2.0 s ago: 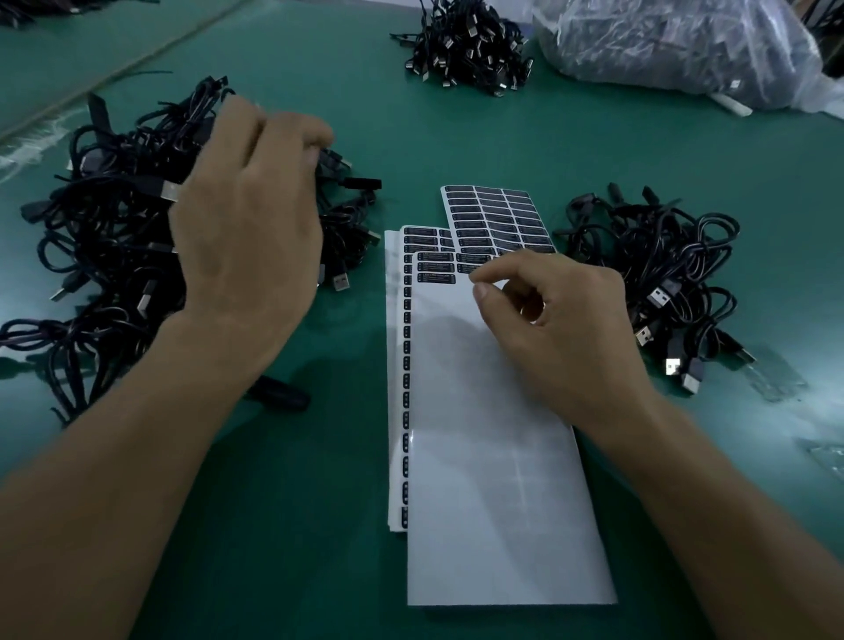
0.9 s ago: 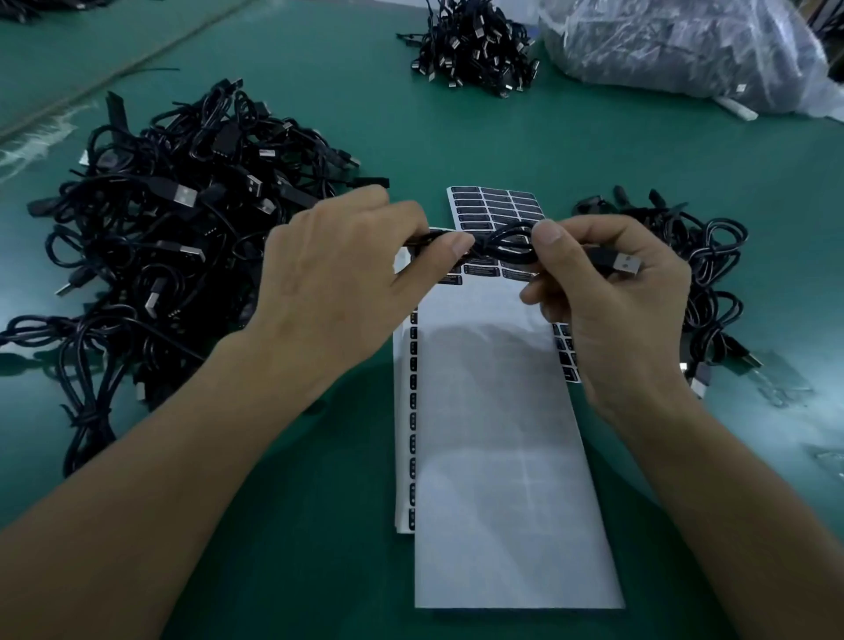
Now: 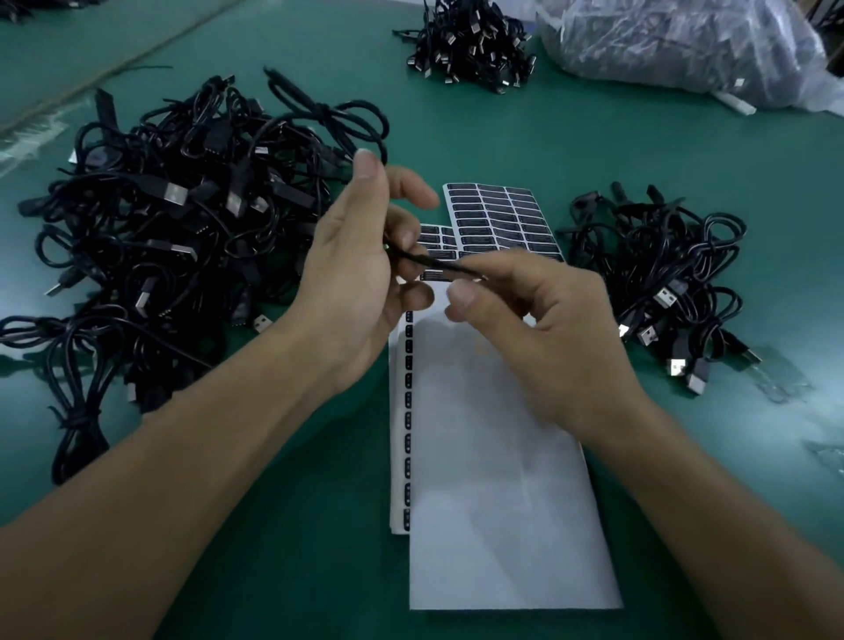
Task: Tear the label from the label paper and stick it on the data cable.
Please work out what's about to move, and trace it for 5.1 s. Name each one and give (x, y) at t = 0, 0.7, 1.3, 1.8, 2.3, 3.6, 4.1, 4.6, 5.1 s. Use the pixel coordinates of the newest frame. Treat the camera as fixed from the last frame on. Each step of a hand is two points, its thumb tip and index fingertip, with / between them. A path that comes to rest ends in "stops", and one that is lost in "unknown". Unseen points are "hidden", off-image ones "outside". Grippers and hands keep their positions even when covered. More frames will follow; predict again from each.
black bundled USB cable: (363, 152) (455, 267) (480, 255) (443, 225) (456, 234) (455, 255) (446, 304) (412, 264) (427, 282)
mostly empty white label backing sheet: (498, 438) (498, 438) (498, 438) (530, 420) (530, 432) (518, 432) (511, 436) (504, 457) (501, 467)
small black label: hidden hidden hidden hidden hidden (466, 300) (472, 299) (465, 275) (486, 288)
left hand: (368, 152)/(434, 207) (422, 187)/(400, 233) (456, 237)/(458, 286) (432, 224)/(408, 235) (423, 264)/(454, 278) (501, 305)/(475, 305) (487, 300)/(479, 311) (451, 251)/(464, 272) (472, 266)/(473, 283)
right hand: (449, 287)/(442, 262) (477, 264)/(466, 270) (506, 253)/(488, 221) (456, 315)/(507, 234) (469, 307)/(529, 209) (485, 300)/(500, 276) (485, 301)/(495, 283) (490, 302)/(534, 242) (472, 288)/(494, 284)

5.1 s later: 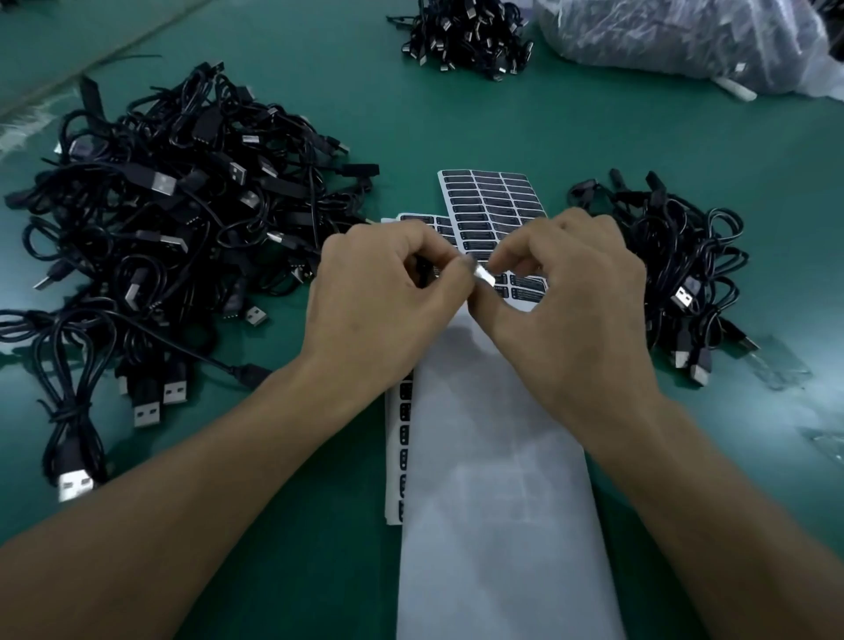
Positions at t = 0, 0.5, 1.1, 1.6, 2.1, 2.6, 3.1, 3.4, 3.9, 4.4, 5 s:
black bundled USB cable: (422, 269) (441, 221) (478, 246) (478, 255) (479, 257) (479, 259) (484, 256) (486, 257) (489, 256) (488, 253) (498, 239)
small black label: (483, 274) (489, 246) (501, 222) (495, 232) (491, 236) (491, 238) (496, 235) (499, 236) (501, 235) (498, 236) (511, 226)
left hand: (468, 252)/(470, 270) (437, 233)/(468, 252) (487, 259)/(478, 261) (488, 277)/(494, 281) (490, 277)/(489, 290) (492, 280)/(485, 288) (479, 270)/(487, 294) (485, 275)/(488, 295) (488, 276)/(492, 293) (480, 269)/(485, 300) (479, 265)/(490, 293)
right hand: (468, 275)/(491, 271) (491, 250)/(491, 263) (512, 233)/(505, 244) (499, 242)/(496, 247) (496, 245)/(491, 252) (494, 246)/(492, 251) (495, 247)/(494, 249) (495, 244)/(500, 250) (499, 245)/(501, 252) (495, 247)/(499, 254) (488, 242)/(503, 217)

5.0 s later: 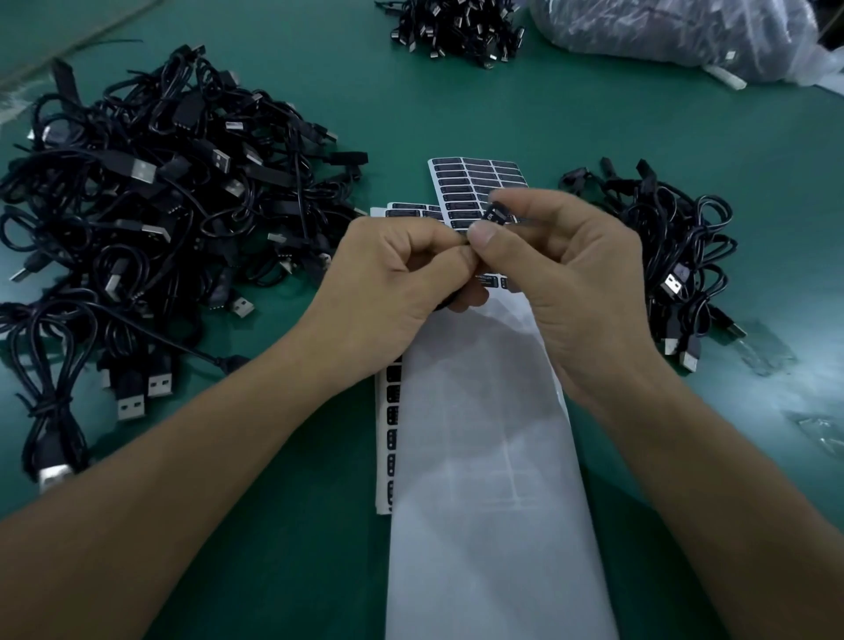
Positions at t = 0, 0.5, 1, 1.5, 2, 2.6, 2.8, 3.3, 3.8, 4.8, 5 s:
black bundled USB cable: (483, 227) (472, 242) (452, 180) (459, 222) (657, 145) (668, 205) (668, 205) (668, 205) hidden hidden hidden
black bundled USB cable: hidden hidden hidden hidden hidden hidden (315, 192) (317, 186) (482, 211) (453, 233) (416, 178)
mostly empty white label backing sheet: (487, 447) (487, 447) (484, 446) (473, 445) (470, 434) stops
small black label: (496, 214) (476, 236) (458, 173) (416, 168) hidden hidden hidden hidden hidden hidden hidden
left hand: (465, 254)/(476, 281) (481, 249)/(486, 248) (438, 176)/(432, 206) (438, 158)/(455, 173) (425, 207)/(418, 241) (429, 250)/(408, 248) (327, 196)/(298, 159) (324, 169)/(319, 155) (453, 204)/(466, 177) (466, 227)/(437, 218) (406, 175)/(383, 188)
right hand: (473, 230)/(488, 204) (495, 205)/(475, 228) (389, 326)/(418, 300) (428, 247)/(410, 263) (660, 128)/(668, 155) (719, 221)/(697, 163) (630, 190)/(621, 179) (512, 226)/(499, 226) (485, 236)/(485, 171) (468, 240)/(452, 214) (490, 215)/(485, 171)

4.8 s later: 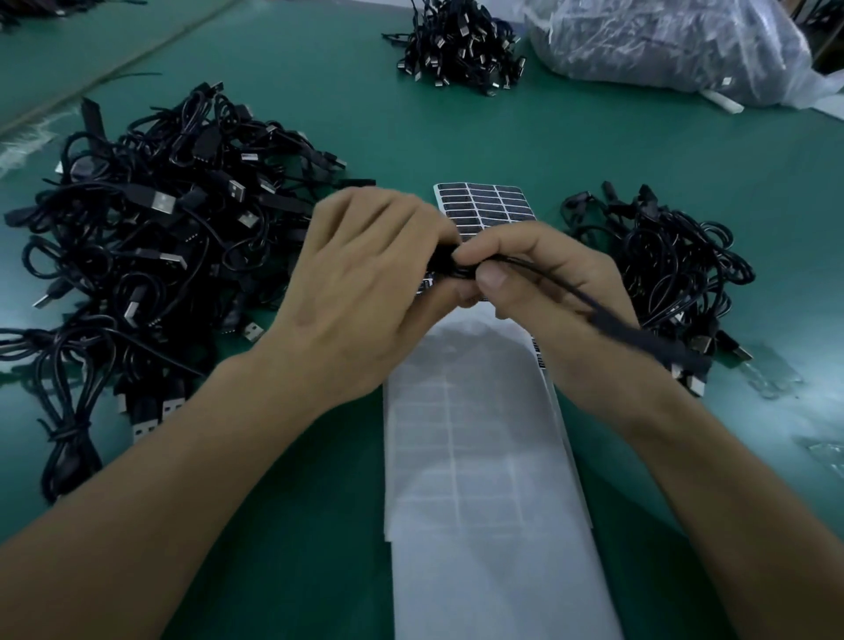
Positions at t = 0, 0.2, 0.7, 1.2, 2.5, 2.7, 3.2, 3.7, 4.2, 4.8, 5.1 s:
black bundled USB cable: (462, 264) (425, 211) (419, 227) (480, 287) (443, 237) (448, 249) (437, 248) (441, 258) (387, 219) (393, 219) (396, 218)
mostly empty white label backing sheet: (480, 459) (480, 459) (480, 459) (480, 459) (448, 445) (442, 440) (433, 444) (417, 448) (474, 467) stops
sheet of black labels: (485, 211) (485, 211) (485, 211) (485, 211) (456, 215) stops
small black label: hidden hidden (466, 285) (466, 285) (466, 285) (466, 285) (465, 291) (464, 287) (457, 292) (466, 274) (471, 257)
left hand: (474, 259)/(445, 247) (415, 209)/(393, 220) (367, 231)/(382, 200) (461, 271)/(438, 309) (434, 242)/(429, 264) (450, 261)/(444, 273) (483, 296)/(432, 276) (459, 283)/(414, 285) (434, 275)/(392, 271) (442, 262)/(395, 264) (456, 272)/(402, 261)
right hand: (476, 271)/(460, 247) (497, 247)/(492, 206) (529, 221)/(535, 253) (497, 250)/(480, 281) (483, 296)/(498, 260) (481, 288)/(491, 254) (482, 285)/(502, 270) (482, 294)/(529, 281) (477, 303)/(503, 286) (474, 286)/(471, 304) (474, 268)/(467, 272)

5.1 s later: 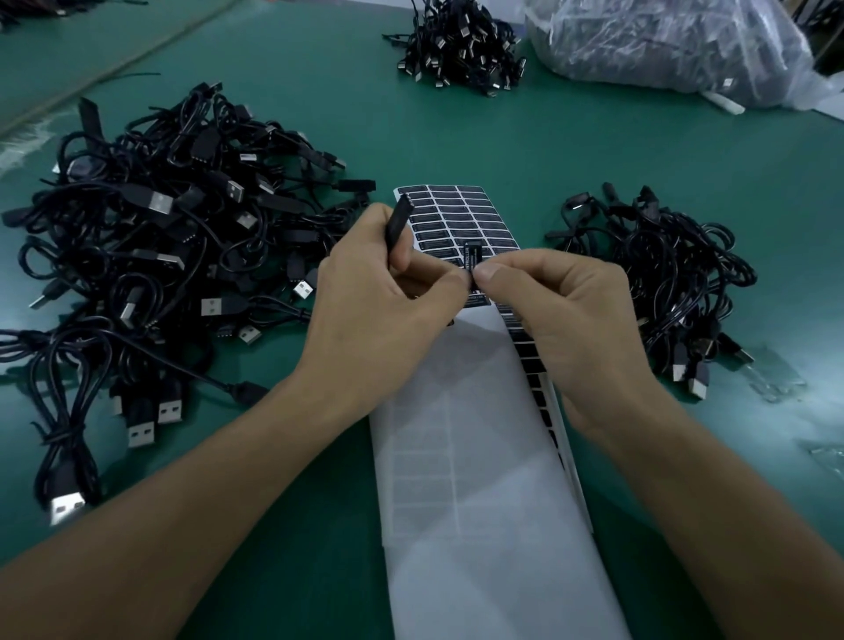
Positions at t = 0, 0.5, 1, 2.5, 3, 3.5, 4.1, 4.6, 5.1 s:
black bundled USB cable: (397, 220) (416, 232) (465, 260) (474, 266) (477, 268) (479, 268) (476, 273) (476, 275) (473, 268)
small black label: (472, 260) (482, 276) (511, 193) (489, 245) (489, 248) (490, 249) (485, 253) stops
left hand: (457, 275)/(402, 264) (460, 292)/(410, 276) (453, 252)/(442, 292) (478, 274)/(456, 328) (476, 271)/(462, 331) (483, 277)/(475, 325) (481, 285)/(489, 309) (475, 288)/(485, 310) (472, 277)/(468, 333)
right hand: (475, 270)/(468, 275) (480, 277)/(480, 288) (486, 251)/(516, 201) (492, 258)/(488, 255) (494, 259)/(489, 260) (494, 259)/(489, 260) (486, 257)/(485, 259) (483, 259)/(484, 260) (483, 267)/(483, 266)

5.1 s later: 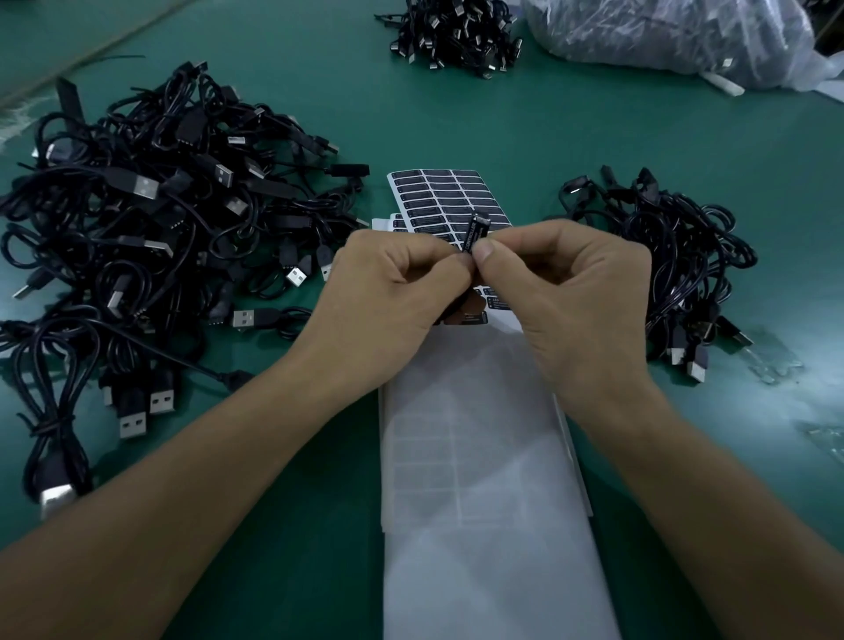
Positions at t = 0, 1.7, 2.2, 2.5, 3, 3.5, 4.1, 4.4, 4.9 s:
black bundled USB cable: (470, 248) (525, 220) (666, 220) (713, 220) (713, 220) hidden hidden hidden hidden
black bundled USB cable: hidden hidden hidden (352, 220) (333, 219) (452, 213) (417, 211) (415, 285) (491, 261)
left hand: (468, 258)/(464, 315) (465, 202)/(481, 144) unknown
right hand: (480, 247)/(480, 245) (517, 200)/(496, 209) unknown

